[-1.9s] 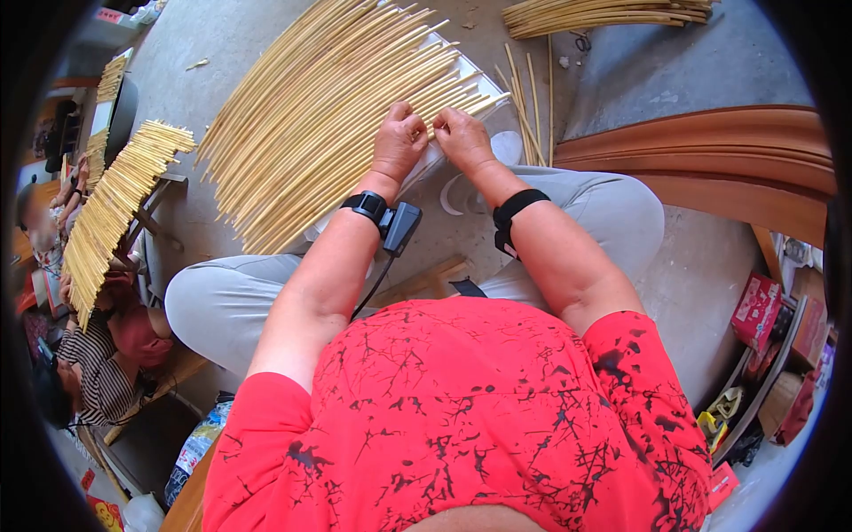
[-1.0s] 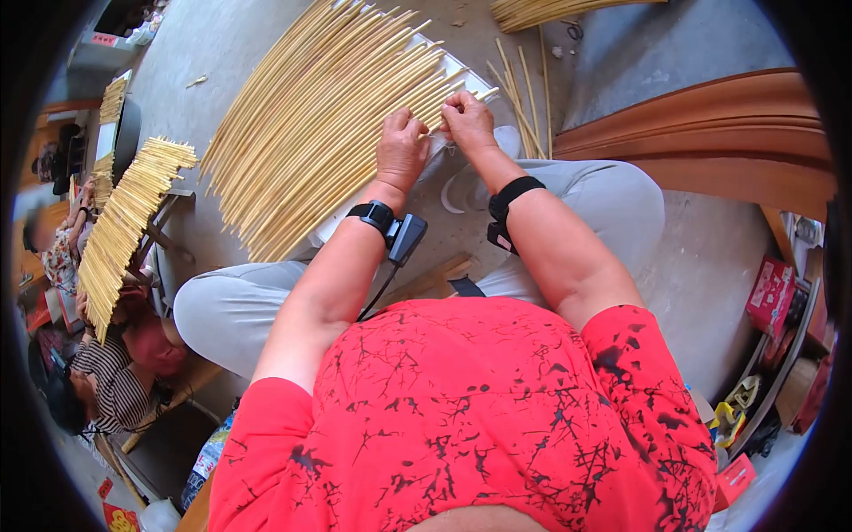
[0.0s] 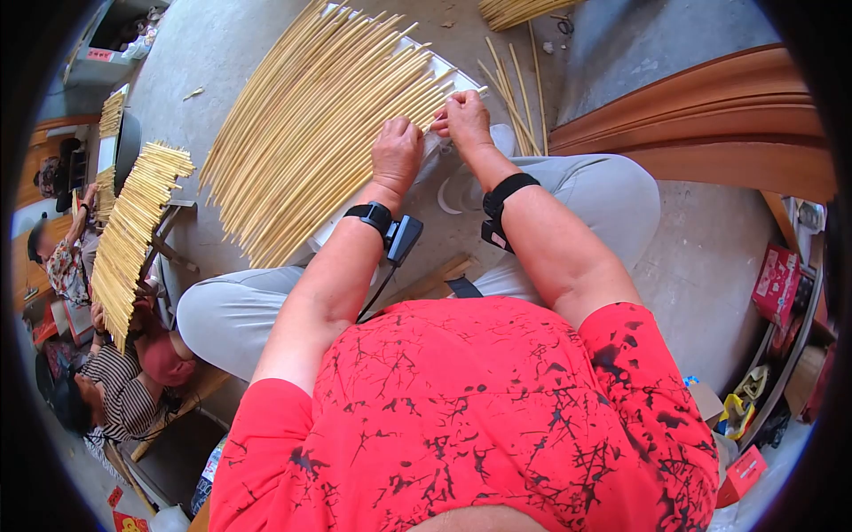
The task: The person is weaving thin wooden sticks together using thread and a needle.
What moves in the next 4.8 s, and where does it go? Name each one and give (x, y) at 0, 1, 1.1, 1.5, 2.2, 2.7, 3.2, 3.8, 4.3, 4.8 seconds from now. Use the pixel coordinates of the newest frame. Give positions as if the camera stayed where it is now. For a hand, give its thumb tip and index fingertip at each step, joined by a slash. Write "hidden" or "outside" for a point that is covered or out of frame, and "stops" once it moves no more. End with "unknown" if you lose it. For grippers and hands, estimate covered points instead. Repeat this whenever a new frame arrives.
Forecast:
white thread: hidden (503, 71) (503, 70) (505, 66) (509, 67) (510, 57) (507, 53) (511, 57) (506, 49) (510, 51)
metal needle: (435, 124) (554, 48) (554, 45) (560, 38) (562, 40) (569, 26) hidden hidden hidden hidden
right hand: (450, 94)/(450, 96) (552, 46)/(550, 45) (556, 42)/(553, 42) (562, 32)/(561, 32) (564, 37)/(563, 36) (567, 22)/(564, 23) (563, 19)/(555, 14) (573, 19)/(563, 16) (561, 11)/(553, 8) (558, 12)/(551, 6)

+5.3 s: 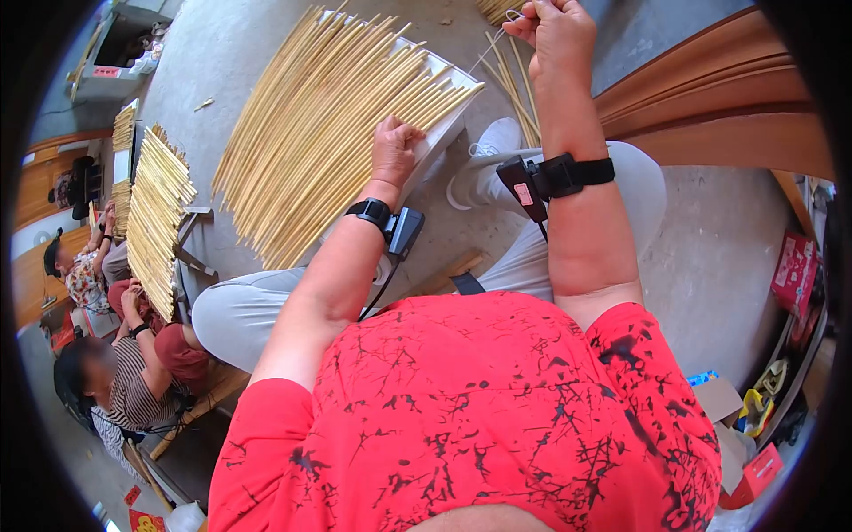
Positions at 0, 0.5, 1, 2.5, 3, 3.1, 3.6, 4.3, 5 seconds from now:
white thread: (493, 43) (485, 36) (481, 35) (400, 92) hidden hidden hidden (320, 140) (320, 140)
left hand: (416, 135)/(421, 132) (414, 133)/(418, 132) (408, 136)/(408, 136) (388, 105)/(387, 90) (347, 94)/(356, 78) (296, 92)/(302, 76) (219, 101)/(226, 91) (386, 135)/(392, 110) (401, 116)/(397, 116)
right hand: outside outside outside (409, 78)/(417, 74) (526, 60)/(515, 39) (705, 127)/(687, 103) (568, 225)/(571, 223) (568, 219)/(580, 223) (570, 240)/(571, 245)

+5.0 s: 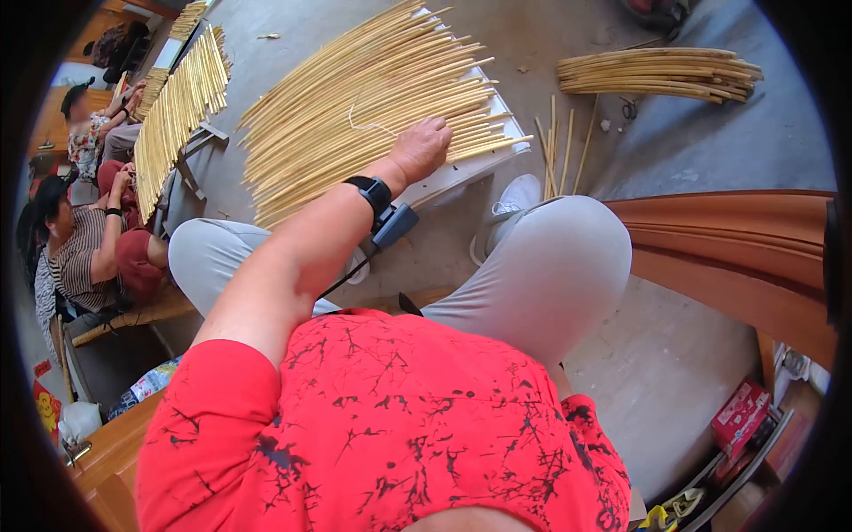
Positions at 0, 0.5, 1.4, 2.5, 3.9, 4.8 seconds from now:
red-handled scissors: hidden (682, 355) (433, 185) (437, 183) hidden hidden
left hand: (446, 140)/(442, 139) (429, 147)/(430, 144) (431, 150)/(429, 149) (430, 158)/(432, 158) (349, 118)/(349, 114) (354, 87)/(350, 84)
right hand: (542, 314)/(541, 319) (616, 373)/(647, 344) (427, 167)/(425, 197) (420, 170)/(440, 194) (592, 307)/(583, 315) (653, 229)/(664, 206)

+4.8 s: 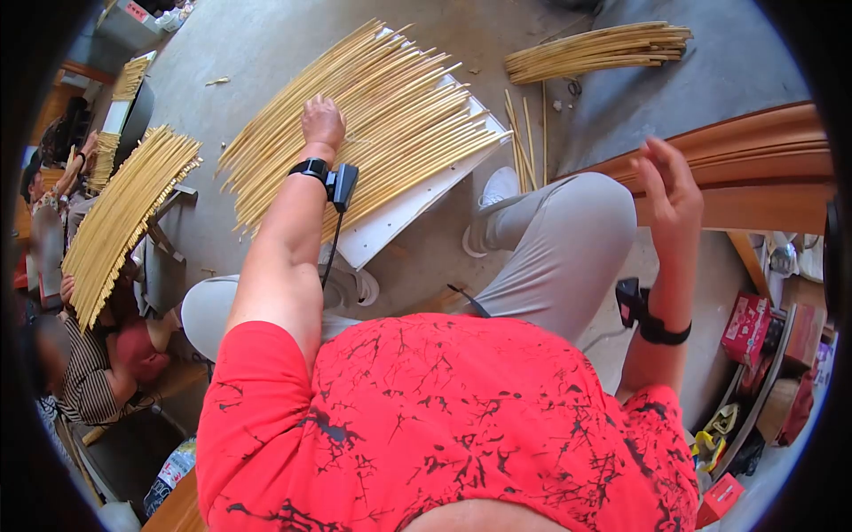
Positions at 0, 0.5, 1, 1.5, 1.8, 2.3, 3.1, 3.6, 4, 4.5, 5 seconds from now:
mat of thin wooden sticks: (357, 133) (357, 133) (357, 133) (357, 133) (348, 142) (358, 144) (358, 135) (360, 137) (352, 126) (349, 129) (361, 54)
white thread: (368, 140) (393, 138) (406, 197) (469, 93) (530, 25) (520, 47) (535, 45) (498, 42) (507, 50) (514, 39) (523, 36)
metal needle: hidden (390, 137) (404, 194) (472, 102) (512, 54) outside outside outside outside outside outside
left hand: (336, 111)/(331, 109) (403, 154)/(396, 146) (415, 198)/(412, 197) (335, 167)/(334, 143) (358, 192)/(341, 158) (392, 185)/(359, 152) (383, 141)/(356, 116) (381, 161)/(359, 128) (368, 148)/(348, 116) (376, 188)/(379, 160) (309, 82)/(319, 68)
right hand: (646, 172)/(647, 154) (396, 144)/(397, 142) (416, 196)/(416, 186) (495, 28)/(486, 26) outside outside outside outside outside outside outside

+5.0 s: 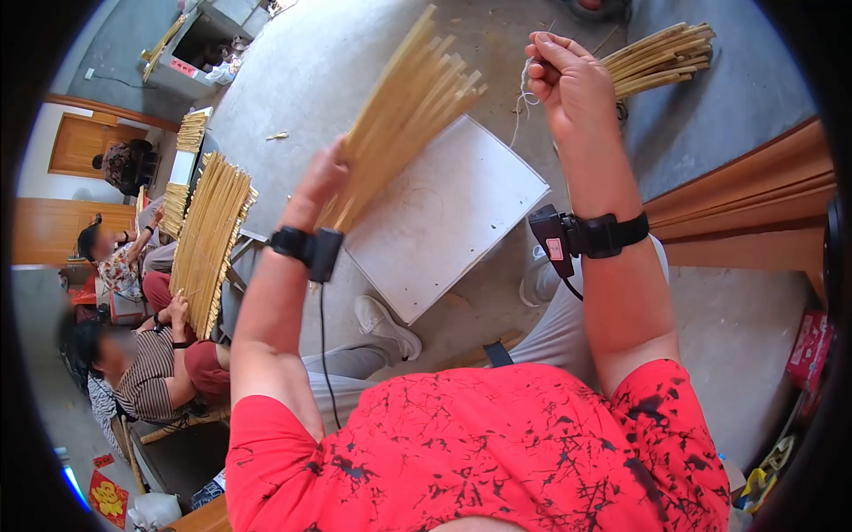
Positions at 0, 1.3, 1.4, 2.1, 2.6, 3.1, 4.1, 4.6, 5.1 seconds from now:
mat of thin wooden sticks: (393, 120) (435, 182) (432, 181) (404, 188) (406, 186) (383, 171) (397, 170) stops
white thread: (524, 96) (514, 111) (507, 109) (493, 112) (493, 119) (469, 128) (498, 109) (507, 120) (483, 128)
metal needle: (546, 32) (528, 45) (518, 47) (507, 48) (500, 56) (477, 63) (520, 40) (522, 65) (500, 74)
left hand: (346, 157)/(354, 142) (424, 195)/(399, 169) (401, 192)/(375, 170) (454, 282)/(436, 236) (430, 286)/(444, 262) (410, 264)/(416, 236) (412, 215)/(384, 189) (352, 145)/(322, 136) (355, 135)/(325, 124)
right hand: (539, 35)/(537, 36) (525, 46)/(522, 48) (516, 48)/(512, 50) (501, 51)/(498, 51) (495, 60)/(495, 60) (472, 67)/(469, 67) (514, 44)/(509, 43) (527, 64)/(522, 62) (504, 74)/(498, 75)

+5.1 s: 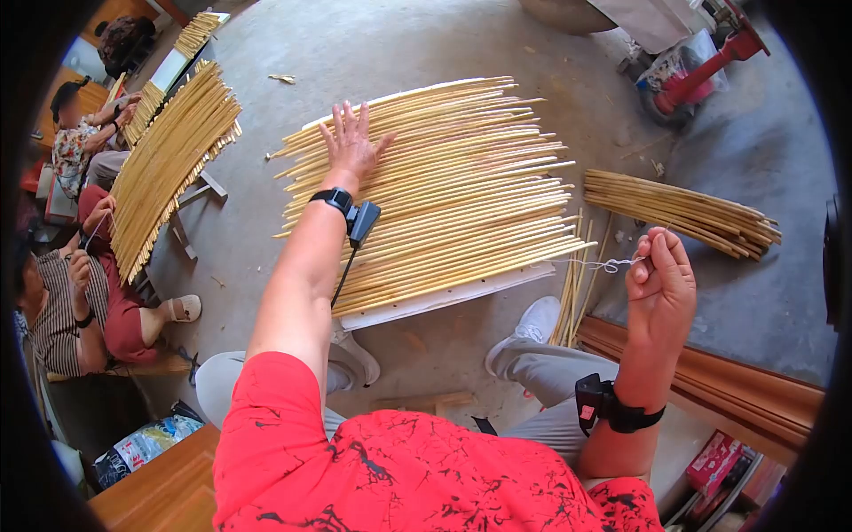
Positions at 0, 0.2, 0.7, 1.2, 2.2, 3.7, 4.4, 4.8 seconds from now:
mat of thin wooden sticks: (426, 193) (427, 194) (431, 195) (441, 204) (428, 203) stops
white thread: (608, 266) (601, 264) (602, 263) (624, 279) (449, 429) (385, 414) (303, 365) (176, 329)
metal needle: (659, 229) (657, 226) (646, 227) (679, 242) (458, 426) (575, 341) (598, 339) (649, 366)
left hand: (395, 133)/(364, 101) (396, 121)/(379, 97) (395, 121)/(380, 96) (471, 234)/(465, 195) (438, 433)/(448, 422) (368, 423)/(372, 415) (286, 358)/(292, 363) (127, 341)/(129, 330)
right hand: (663, 234)/(656, 228) (656, 232)/(648, 227) (649, 233)/(641, 227) (680, 246)/(673, 236) (461, 423)/(466, 416) (594, 331)/(589, 327) (621, 330)/(616, 332) (676, 359)/(671, 359)

